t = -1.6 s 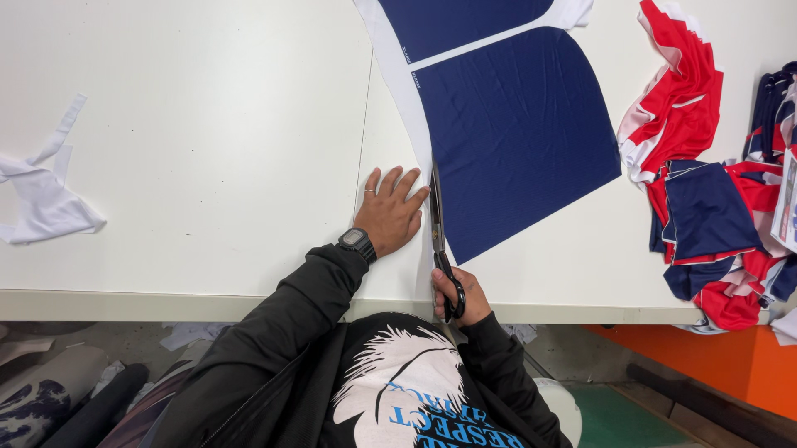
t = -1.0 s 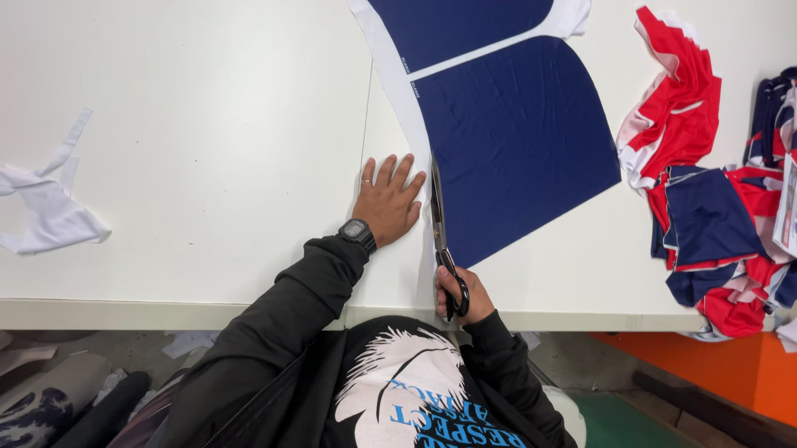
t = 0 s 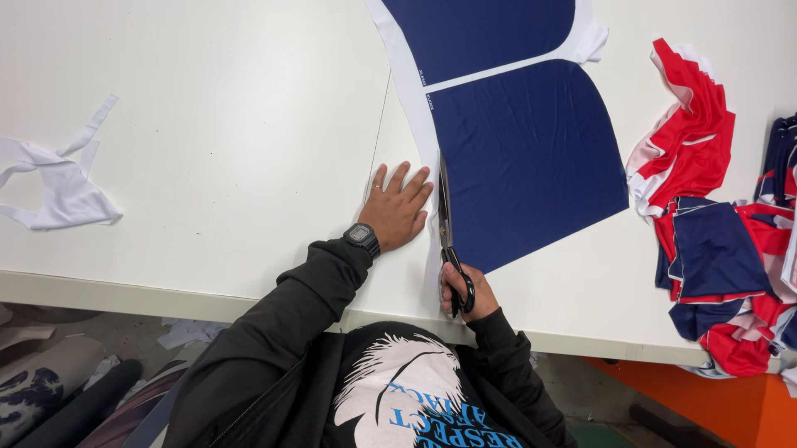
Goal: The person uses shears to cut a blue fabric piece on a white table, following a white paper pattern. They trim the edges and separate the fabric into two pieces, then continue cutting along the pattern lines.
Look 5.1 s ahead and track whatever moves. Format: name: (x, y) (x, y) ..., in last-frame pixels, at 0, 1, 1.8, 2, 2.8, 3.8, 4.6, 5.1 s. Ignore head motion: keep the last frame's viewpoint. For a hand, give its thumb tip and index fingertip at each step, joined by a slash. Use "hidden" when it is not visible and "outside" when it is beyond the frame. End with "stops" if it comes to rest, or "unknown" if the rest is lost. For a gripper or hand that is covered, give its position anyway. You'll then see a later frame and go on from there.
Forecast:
black-handled shears: (447, 240) (455, 234) (463, 216) (462, 215) (463, 202) (462, 186) stops
right hand: (447, 261)/(445, 284) (451, 257)/(457, 276) (462, 239)/(470, 258) (463, 238)/(469, 258) (467, 224)/(472, 245) (467, 206)/(471, 228) (464, 201)/(468, 223) (462, 203)/(472, 220)

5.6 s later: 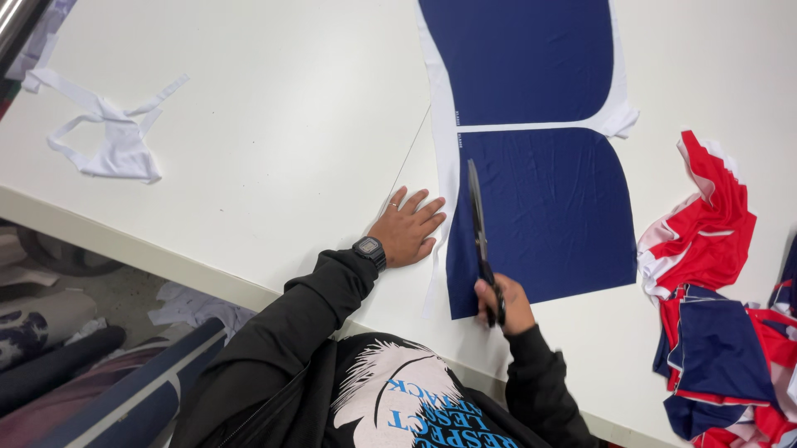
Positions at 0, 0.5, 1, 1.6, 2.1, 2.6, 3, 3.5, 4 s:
black-handled shears: (482, 249) (457, 275) (543, 328) (574, 324) (591, 290) (560, 158) (575, 230) (573, 289) (486, 375)
blue fabric piece with white borders: (527, 132) (527, 139) (542, 184) (556, 182) (470, 230) (436, 206) (477, 149) (482, 178) (483, 199)
left hand: (432, 239)/(442, 212) (431, 265)/(436, 230) (469, 308)/(467, 303) (475, 158)/(478, 132) (395, 226)/(371, 205) (419, 146)/(407, 110) (439, 229)/(442, 192) (401, 288)/(401, 255) (459, 283)/(460, 276)
right hand: (474, 280)/(480, 291) (462, 304)/(485, 299) (535, 356)/(562, 351) (563, 345)/(589, 345) (582, 320)/(607, 315) (560, 187)/(580, 178) (563, 264)/(592, 254) (563, 324)/(591, 317) (491, 430)/(483, 422)

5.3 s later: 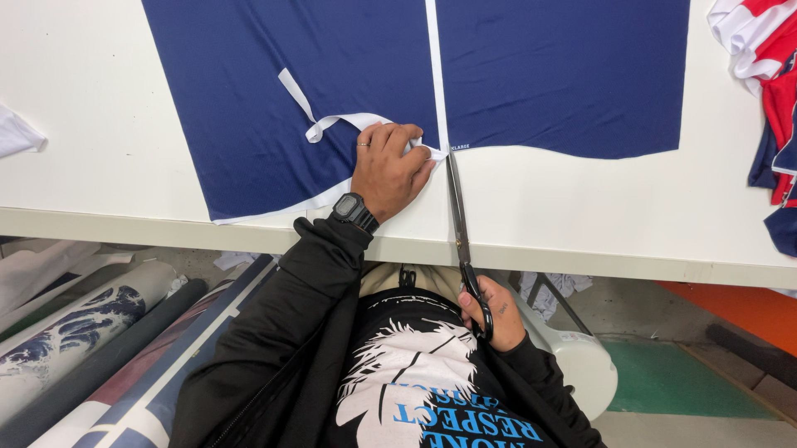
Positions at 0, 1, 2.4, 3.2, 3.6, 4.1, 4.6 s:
black-handled shears: (462, 246) (460, 242) (459, 227) (459, 225) (461, 222) (461, 210) (461, 209)
right hand: (460, 294)/(464, 300) (459, 292)/(460, 302) (455, 271)/(456, 284) (455, 267)/(457, 282) (458, 265)/(459, 279) (459, 250)/(458, 266) (455, 248)/(459, 267)

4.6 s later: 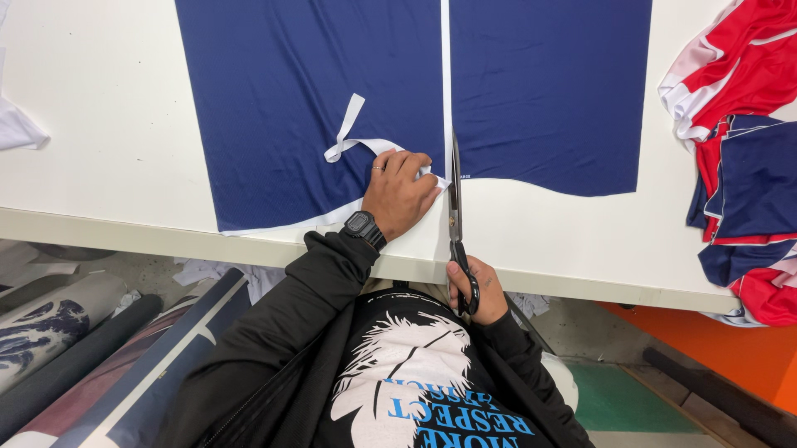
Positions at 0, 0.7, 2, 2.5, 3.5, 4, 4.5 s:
black-handled shears: (456, 224) (458, 206) (454, 201) (459, 192) (463, 175) (464, 169) (465, 161)
blue fabric piece with white borders: (445, 80) (444, 66) (440, 62) (449, 62) stops
left hand: (438, 189)/(429, 183) (437, 190)/(429, 183) (431, 150)/(423, 127) (427, 145)/(420, 119) stops
right hand: (450, 261)/(450, 279) (457, 242)/(452, 262) (455, 236)/(449, 257) (456, 227)/(452, 250) (463, 210)/(458, 233) (460, 203)/(459, 229) (464, 195)/(459, 220)

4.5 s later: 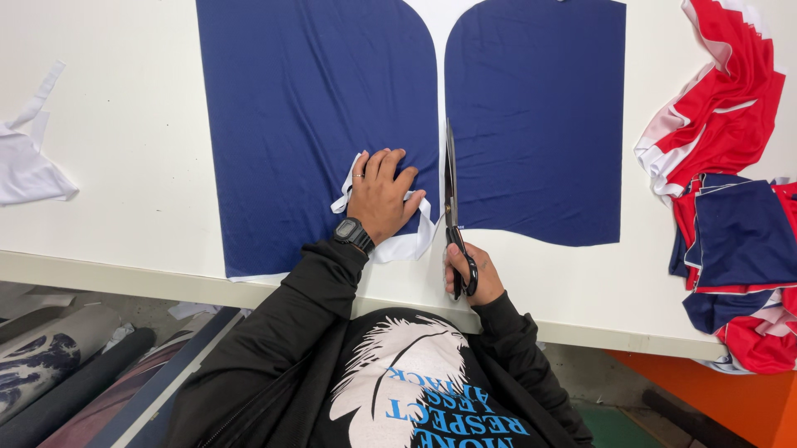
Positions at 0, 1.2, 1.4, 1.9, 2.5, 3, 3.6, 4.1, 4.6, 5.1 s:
black-handled shears: (452, 212) (453, 193) (451, 191) (455, 184) (455, 177) (454, 169) (456, 166) (454, 160) (452, 157) (448, 155)
right hand: (452, 243)/(447, 265) (454, 219)/(449, 242) (447, 221)/(448, 243) (455, 211)/(451, 234) (458, 204)/(452, 227) (453, 194)/(450, 217) (460, 191)/(455, 215) (458, 182)/(452, 206) (457, 178)/(450, 203) (450, 178)/(444, 203)

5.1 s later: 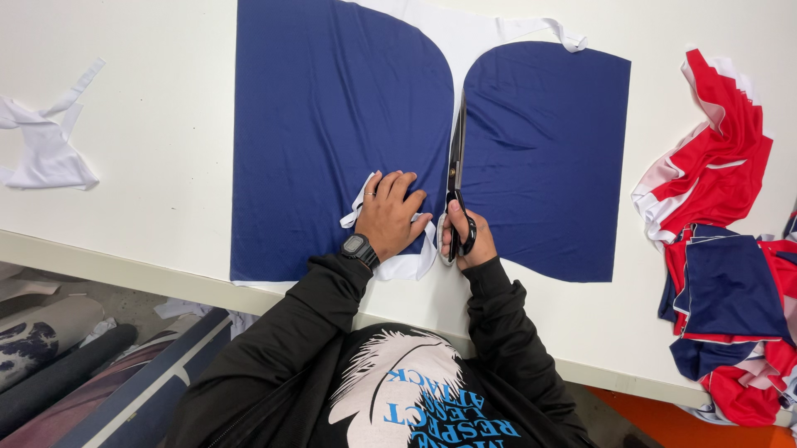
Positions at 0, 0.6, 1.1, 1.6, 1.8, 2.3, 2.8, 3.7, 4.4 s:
black-handled shears: (455, 179) (478, 219) (559, 244) (526, 261) (505, 268) (490, 274) (487, 262) (477, 243) (474, 243)
blue fabric piece with white borders: (447, 153) (449, 151) (463, 176) (479, 202) (473, 204) (466, 201) (465, 196) stops
left hand: (427, 216)/(421, 194) (425, 214)/(419, 190) (443, 252)/(441, 225) (422, 181)/(413, 142) (408, 192)/(391, 154) (433, 175)/(421, 132) (443, 199)/(434, 153) (445, 204)/(432, 153) (445, 206)/(432, 154)
right hand: (455, 201)/(447, 224) (465, 262)/(471, 269) (547, 280)/(578, 269) (518, 308)/(513, 308) (501, 312)/(498, 316) (500, 311)/(495, 321) (495, 298)/(491, 310) (481, 274)/(476, 288) (482, 275)/(472, 289)

